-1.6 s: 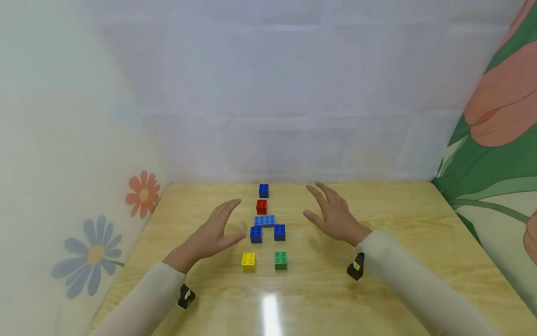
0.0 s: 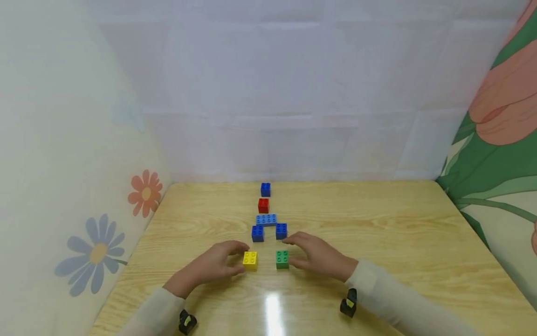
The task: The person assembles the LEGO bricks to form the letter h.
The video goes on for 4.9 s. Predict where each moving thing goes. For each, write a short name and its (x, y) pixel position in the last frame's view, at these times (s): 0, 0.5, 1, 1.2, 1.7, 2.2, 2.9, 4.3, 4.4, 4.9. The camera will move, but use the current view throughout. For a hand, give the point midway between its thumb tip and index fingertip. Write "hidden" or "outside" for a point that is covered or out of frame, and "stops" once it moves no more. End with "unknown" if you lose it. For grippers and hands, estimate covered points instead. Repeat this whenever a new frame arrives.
yellow square LEGO brick: (250, 260) (250, 260) (251, 261) (251, 262) (253, 261) (256, 261) (259, 260) stops
green square LEGO brick: (282, 259) (282, 259) (282, 260) (282, 260) (282, 256) (282, 252) (280, 248) stops
left hand: (231, 256) (231, 258) (233, 259) (233, 259) (235, 258) (237, 257) (240, 257) stops

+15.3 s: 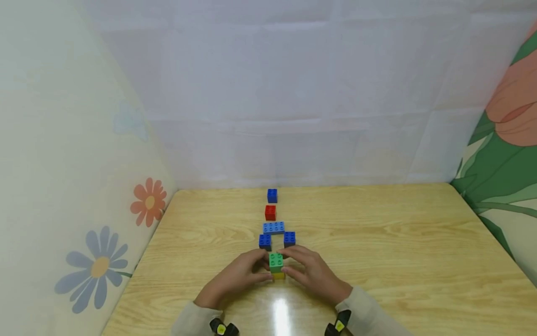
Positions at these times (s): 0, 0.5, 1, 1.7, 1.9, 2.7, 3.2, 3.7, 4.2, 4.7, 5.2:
yellow square LEGO brick: (279, 275) (278, 275) (278, 275) (278, 276) (276, 276) (270, 275) (256, 267) (250, 264) (244, 257) (238, 251) (236, 250)
green square LEGO brick: (276, 262) (276, 262) (276, 262) (276, 263) (274, 263) (267, 262) (253, 255) (247, 251) (239, 245) (235, 239) (233, 237)
right hand: (263, 258) (263, 258) (264, 258) (265, 256) (267, 253) (273, 239) (273, 236) (274, 229) (272, 230) stops

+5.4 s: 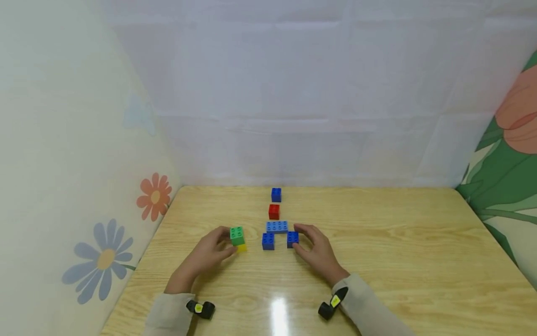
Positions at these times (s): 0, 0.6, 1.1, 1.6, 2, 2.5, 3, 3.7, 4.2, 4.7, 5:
dark blue square LEGO brick: (268, 241) (268, 241) (268, 241) (268, 241) (268, 241) (268, 241) (270, 244) (271, 246) (274, 249) (278, 252) (279, 254)
left hand: (220, 238) (226, 225) (247, 234) (254, 236) (254, 236) (251, 236) (250, 240) (252, 243) (254, 245) (259, 248) (260, 247)

